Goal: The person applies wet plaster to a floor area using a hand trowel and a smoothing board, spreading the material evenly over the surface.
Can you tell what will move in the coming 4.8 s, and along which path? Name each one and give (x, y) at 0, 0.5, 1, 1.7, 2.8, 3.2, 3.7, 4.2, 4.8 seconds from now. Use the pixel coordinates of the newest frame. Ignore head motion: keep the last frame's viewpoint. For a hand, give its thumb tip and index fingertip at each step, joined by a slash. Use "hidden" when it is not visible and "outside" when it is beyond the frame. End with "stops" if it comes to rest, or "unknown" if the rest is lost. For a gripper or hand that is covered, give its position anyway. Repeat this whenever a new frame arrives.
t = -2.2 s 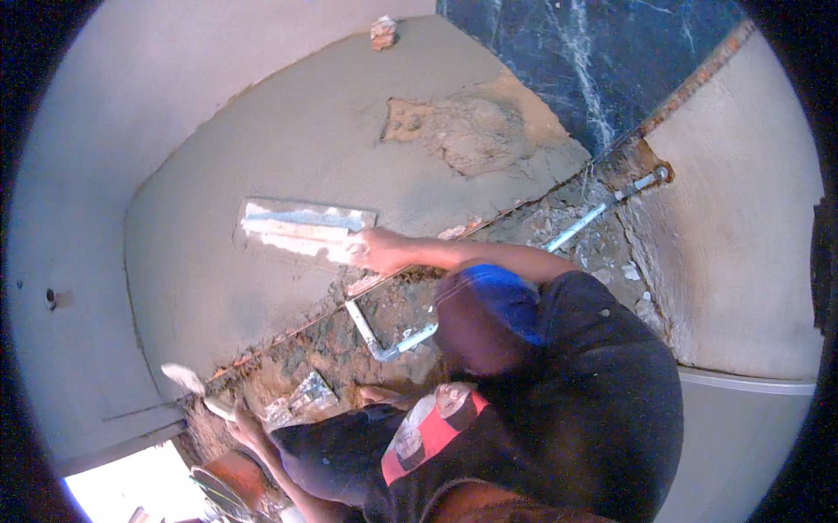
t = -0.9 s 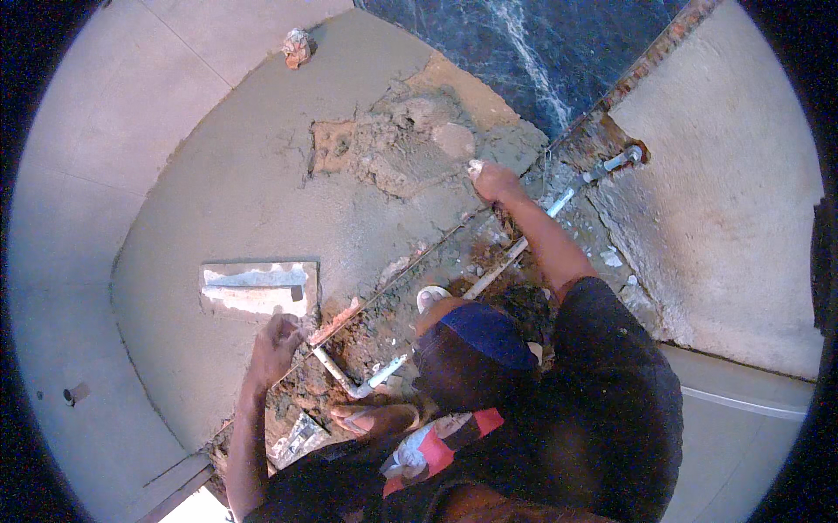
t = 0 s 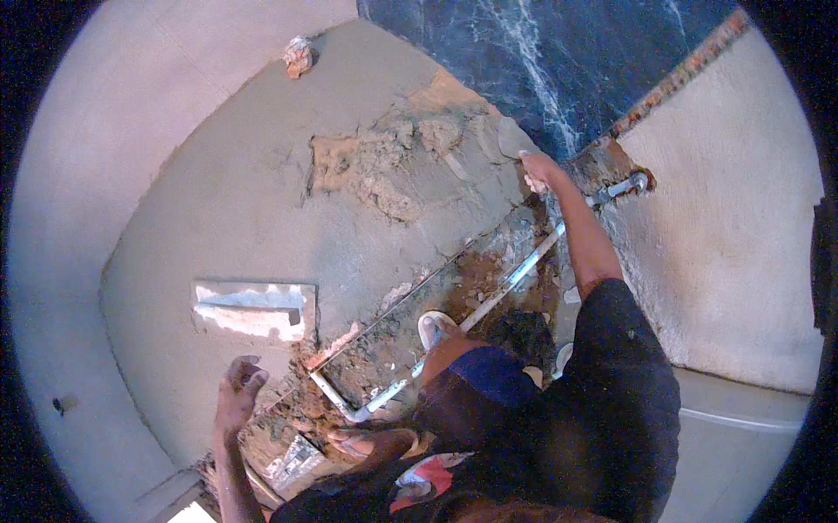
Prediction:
metal hand trowel: (517, 144) (454, 139) (473, 99) (500, 137) (423, 205) (399, 205) (416, 137) (432, 108) (452, 100)
left hand: (263, 376)/(257, 363) (263, 366)/(261, 355) (265, 359)/(265, 353) (255, 358)/(256, 352) (227, 386)/(227, 374) (228, 370)/(227, 355) (227, 375)/(225, 363) (229, 369)/(228, 361) (223, 389)/(221, 382)
right hand: (516, 152)/(520, 170) (477, 158)/(489, 147) (478, 115)/(484, 133) (495, 127)/(503, 140) (438, 221)/(431, 238) (408, 209)/(415, 221) (435, 153)/(450, 145) (447, 125)/(462, 126) (459, 99)/(463, 113)

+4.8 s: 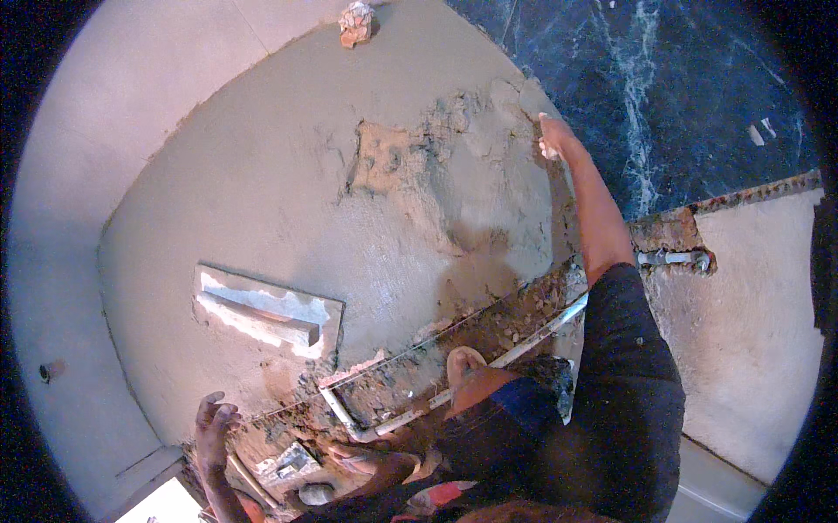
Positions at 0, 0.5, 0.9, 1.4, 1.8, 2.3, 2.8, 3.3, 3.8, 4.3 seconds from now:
white rectangular smoothing board with handle: (267, 312) (267, 312) (267, 312) (267, 312) (267, 312) (267, 312) (267, 312) (266, 308) (264, 309) (239, 302)
metal hand trowel: (528, 112) (445, 157) (447, 197) (421, 212) (376, 207) (447, 271) (522, 299) (410, 238) (538, 186) (584, 179)
left hand: (226, 408)/(224, 395) (229, 356)/(230, 333) (202, 419)/(202, 406) (276, 457)/(278, 448) (289, 473)/(291, 464) (346, 507)/(351, 479) (278, 333)/(275, 338) (274, 299)/(277, 307) (272, 305)/(272, 312) (241, 316)/(237, 312)
right hand: (535, 114)/(536, 130) (456, 154)/(462, 173) (458, 216)/(454, 239) (435, 225)/(434, 244) (380, 231)/(374, 245) (478, 323)/(484, 306) (545, 353)/(542, 346) (440, 280)/(444, 263) (547, 223)/(552, 223) (581, 198)/(585, 215)

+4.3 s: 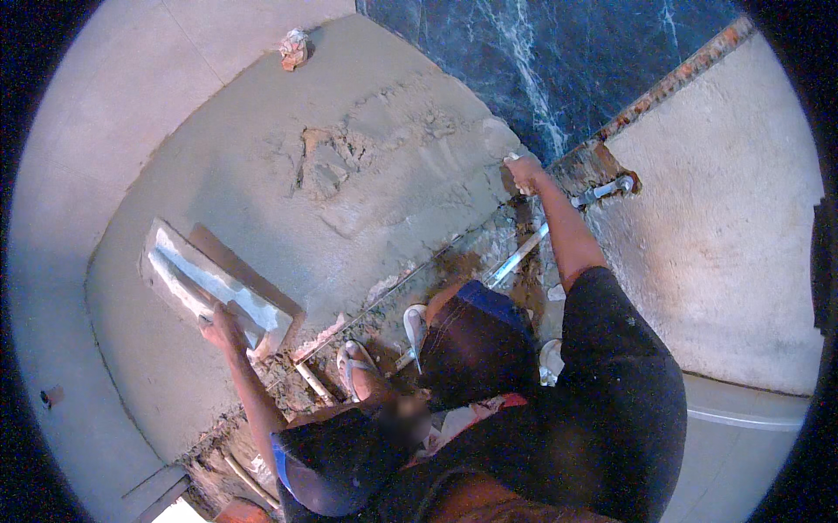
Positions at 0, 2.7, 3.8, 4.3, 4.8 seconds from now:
white rectangular smoothing board with handle: (216, 290) (406, 132) (363, 132) (354, 128) (337, 121)
metal hand trowel: (503, 143) (490, 275) stops
left hand: (219, 303)/(215, 303) (414, 121)/(396, 111) (370, 122)/(350, 116) (350, 111)/(329, 124) (336, 113)/(334, 112)

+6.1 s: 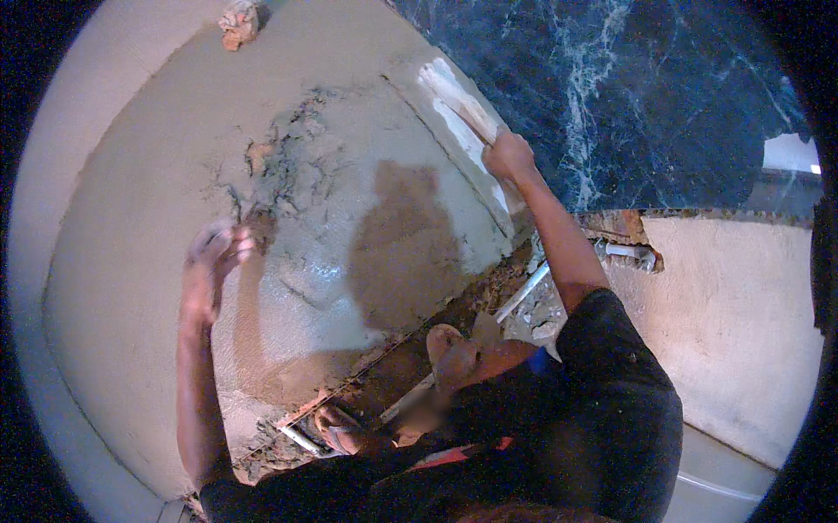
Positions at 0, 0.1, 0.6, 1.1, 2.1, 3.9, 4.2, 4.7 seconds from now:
white rectangular smoothing board with handle: (474, 135) (453, 117) (460, 123) (433, 103) (409, 108) (337, 114) (361, 132) (404, 91)
left hand: (225, 232)/(235, 227) (215, 240)/(222, 235) (198, 309)/(200, 301) (223, 384)/(221, 375) (209, 369)/(210, 357) (242, 356)/(230, 334) (234, 363)/(226, 342) (239, 368)/(227, 344)
right hand: (491, 146)/(502, 136) (473, 123)/(482, 114) (479, 134)/(488, 122) (453, 112)/(461, 107) (408, 102)/(430, 100) (336, 123)/(361, 110) (364, 145)/(387, 132) (402, 90)/(427, 83)

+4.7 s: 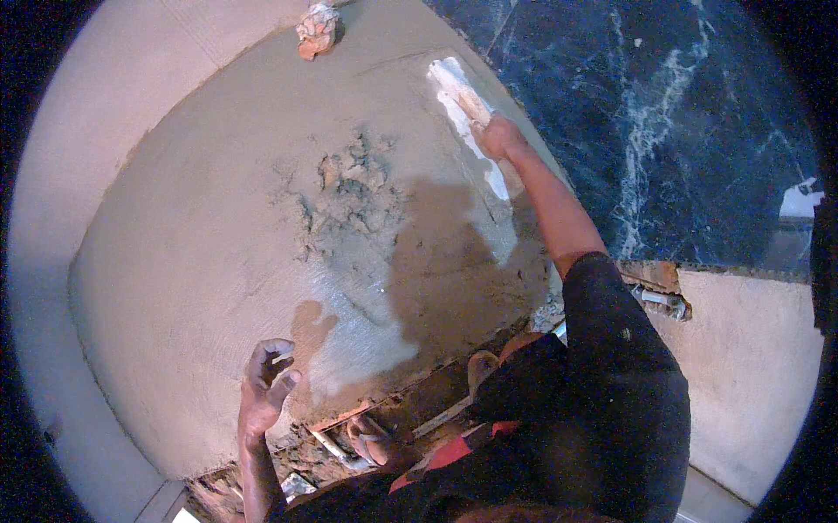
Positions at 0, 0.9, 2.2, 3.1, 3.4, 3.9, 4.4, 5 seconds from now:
white rectangular smoothing board with handle: (473, 126) (488, 179) (505, 214) (414, 204) (365, 181) (355, 159) (389, 133) (398, 193)
left hand: (300, 374)/(288, 350) (314, 387)/(301, 360) (304, 406)/(291, 381) (270, 398)/(258, 377) (264, 386)/(249, 366) (261, 385)/(248, 364) (253, 408)/(238, 390) (253, 393)/(240, 380)
right hand: (472, 125)/(494, 119) (485, 186)/(503, 194) (505, 230)/(506, 229) (411, 215)/(423, 214) (367, 192)/(380, 190) (374, 165)/(381, 149) (407, 137)/(415, 123) (420, 199)/(425, 194)

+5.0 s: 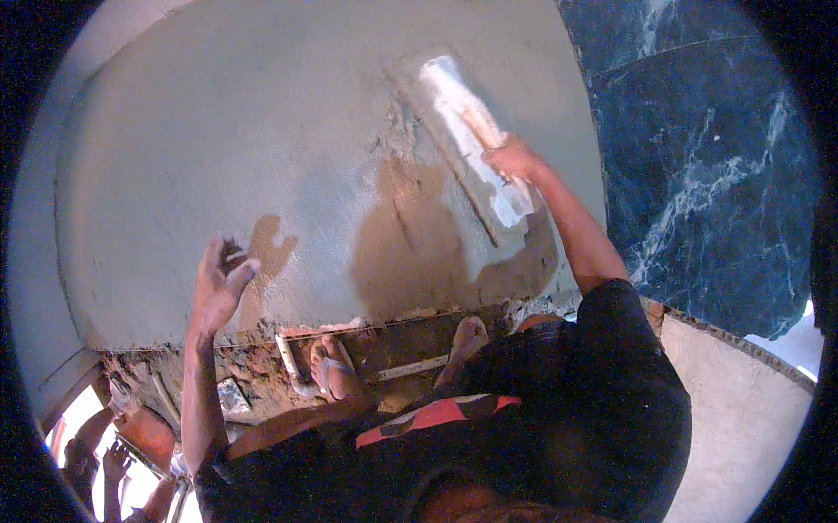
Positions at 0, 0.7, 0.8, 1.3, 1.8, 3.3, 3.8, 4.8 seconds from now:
white rectangular smoothing board with handle: (473, 141) (445, 125) (431, 121) (427, 192) (436, 236) (426, 40) (424, 98) (411, 107)
left hand: (251, 262)/(238, 243) (383, 126)/(380, 76) (399, 121)/(402, 73) (412, 196)/(409, 176) (419, 252)/(432, 231) (409, 27)/(414, 13) (401, 93)/(407, 79) (348, 172)/(363, 141)
right hand: (491, 156)/(494, 155) (469, 131)/(465, 111) (456, 129)/(449, 112) (453, 200)/(445, 190) (476, 255)/(468, 236) (453, 43)/(452, 36) (453, 110)/(449, 103) (392, 109)/(404, 115)

